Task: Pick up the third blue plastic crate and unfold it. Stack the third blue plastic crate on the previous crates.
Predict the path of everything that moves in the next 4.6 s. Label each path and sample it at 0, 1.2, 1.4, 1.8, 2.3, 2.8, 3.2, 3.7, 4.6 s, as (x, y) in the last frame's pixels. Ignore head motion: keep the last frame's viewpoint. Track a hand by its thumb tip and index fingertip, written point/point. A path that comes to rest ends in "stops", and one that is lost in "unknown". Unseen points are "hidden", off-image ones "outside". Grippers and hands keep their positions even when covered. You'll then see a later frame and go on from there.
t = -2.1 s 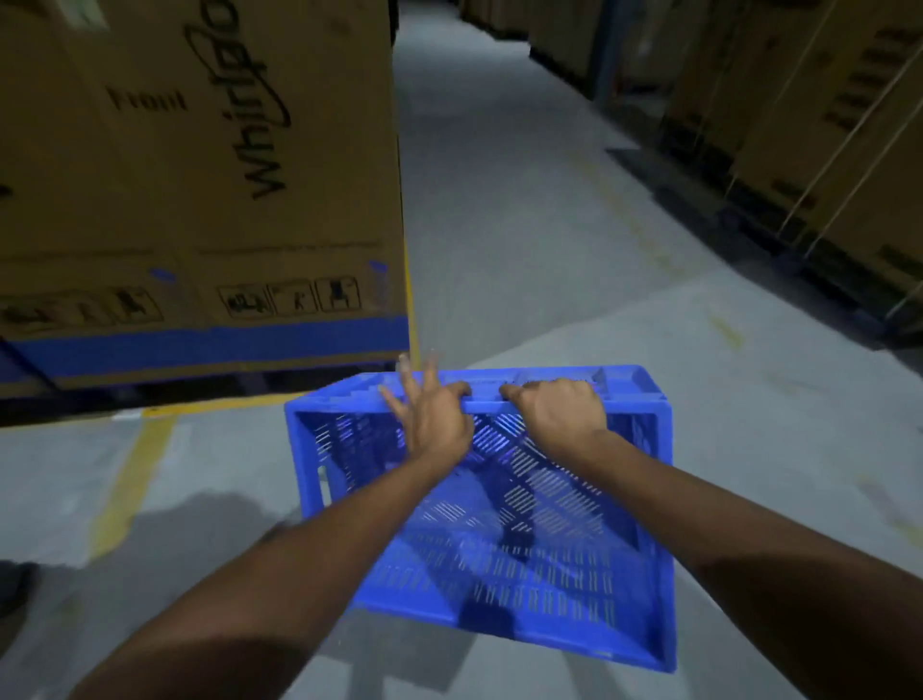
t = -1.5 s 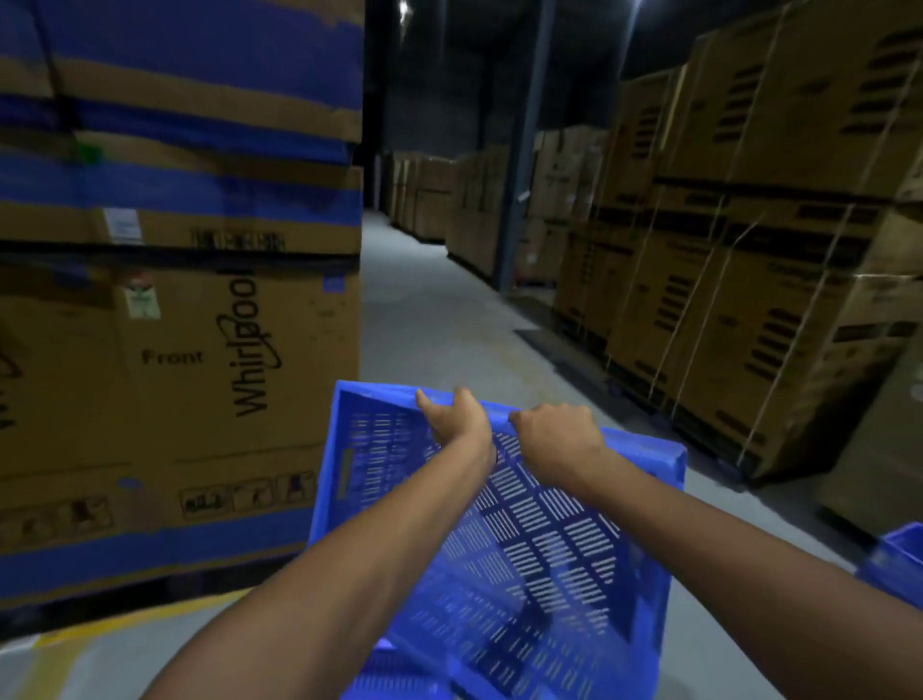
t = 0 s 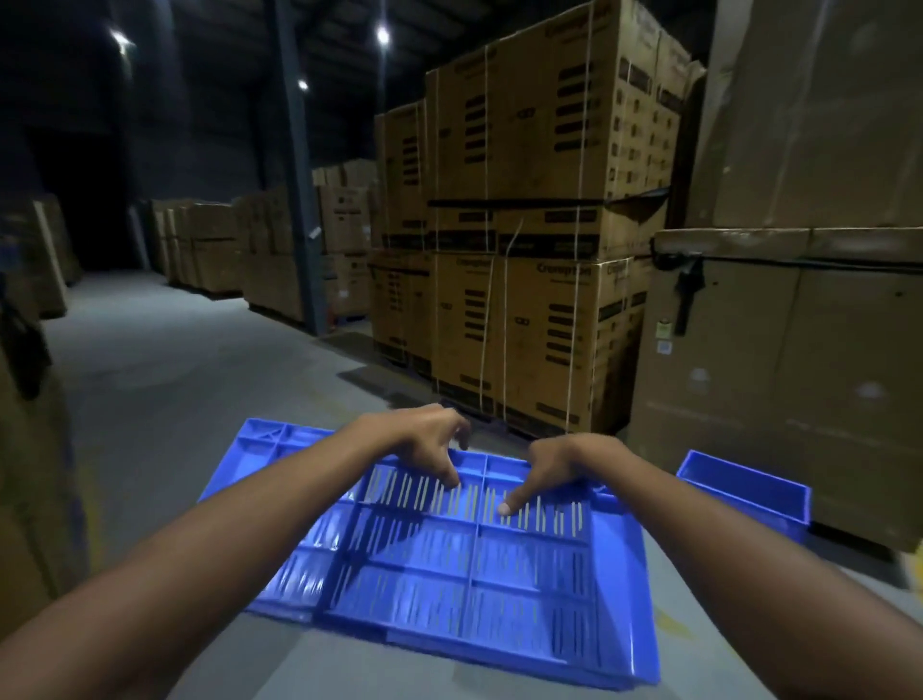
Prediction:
blue plastic crate: (440, 548) (601, 372) (610, 357) (630, 329) (659, 328) (683, 330) (655, 366) (649, 416) (665, 441)
left hand: (458, 483)/(465, 443) (606, 345)/(606, 341) (616, 333)/(616, 327) (631, 306)/(632, 302) (662, 305)/(667, 305) (678, 320)/(684, 316) (662, 364)/(663, 363) (654, 423)/(657, 420) (671, 447)/(674, 445)
right hand: (499, 514)/(527, 491) (631, 352)/(640, 345) (637, 337)/(645, 331) (647, 308)/(653, 304) (681, 307)/(685, 302) (705, 316)/(707, 309) (679, 370)/(686, 368) (671, 428)/(676, 425) (686, 451)/(694, 449)

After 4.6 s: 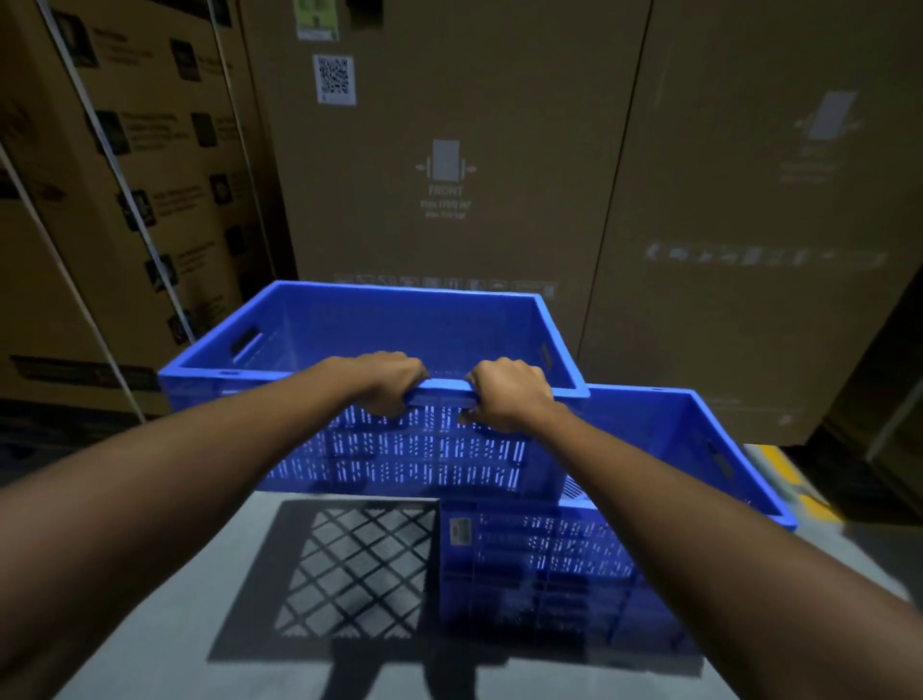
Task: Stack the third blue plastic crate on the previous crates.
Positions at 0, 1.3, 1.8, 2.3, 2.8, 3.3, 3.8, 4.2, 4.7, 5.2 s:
blue plastic crate: (387, 390) (575, 403) (604, 403) (605, 405) (614, 405) (599, 407) stops
left hand: (404, 412)/(414, 402) (654, 390)/(577, 410) (692, 395)/(609, 406) (656, 360)/(615, 395) (570, 365)/(535, 362) (580, 370)/(540, 343) outside unknown
right hand: (456, 415)/(477, 398) (664, 372)/(680, 413) (696, 379)/(727, 419) (714, 367)/(728, 401) (602, 368)/(604, 377) (601, 376)/(606, 367) outside unknown

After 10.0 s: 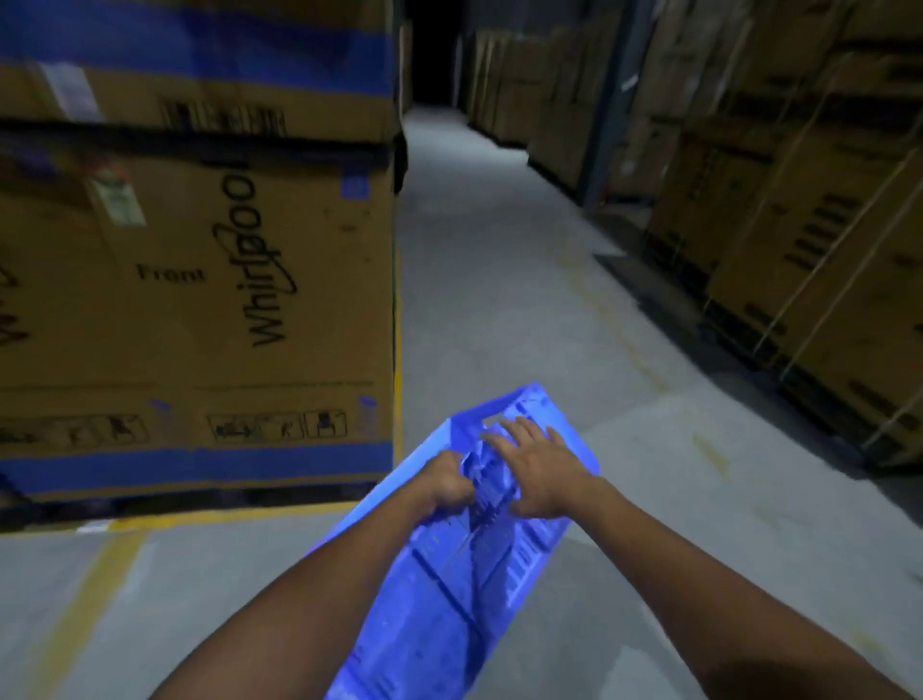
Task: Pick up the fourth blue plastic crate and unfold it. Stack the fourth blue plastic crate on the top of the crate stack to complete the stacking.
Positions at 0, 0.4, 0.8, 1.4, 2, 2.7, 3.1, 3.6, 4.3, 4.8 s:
blue plastic crate: (454, 548) (549, 463) (868, 477) outside outside outside outside outside outside outside
left hand: (466, 496)/(476, 489) (584, 408)/(595, 410) (894, 383)/(912, 395) outside outside outside outside outside outside outside
right hand: (507, 507)/(486, 430) (648, 466)/(667, 389) outside outside outside outside outside outside outside outside

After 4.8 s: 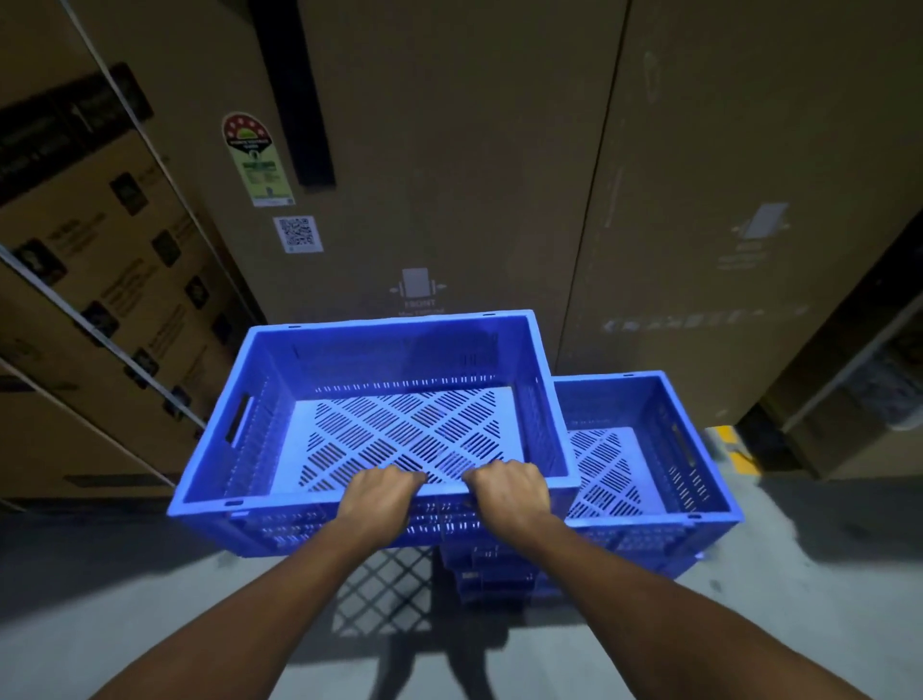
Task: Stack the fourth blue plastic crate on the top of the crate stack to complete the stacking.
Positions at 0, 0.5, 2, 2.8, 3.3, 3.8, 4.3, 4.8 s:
blue plastic crate: (382, 433) (311, 438) (540, 414) (600, 416) stops
left hand: (397, 495)/(415, 480) (336, 500)/(356, 477) (581, 486)/(576, 465) (596, 444)/(549, 474) (590, 430)/(549, 451) (576, 424)/(531, 384) (459, 417)/(436, 386) (460, 431)/(450, 412)
right hand: (479, 484)/(472, 483) (420, 483)/(412, 481) (614, 480)/(639, 461) (669, 433)/(683, 458) (633, 432)/(656, 459) (636, 430)/(640, 411) (495, 445)/(499, 411) (468, 443)/(470, 426)

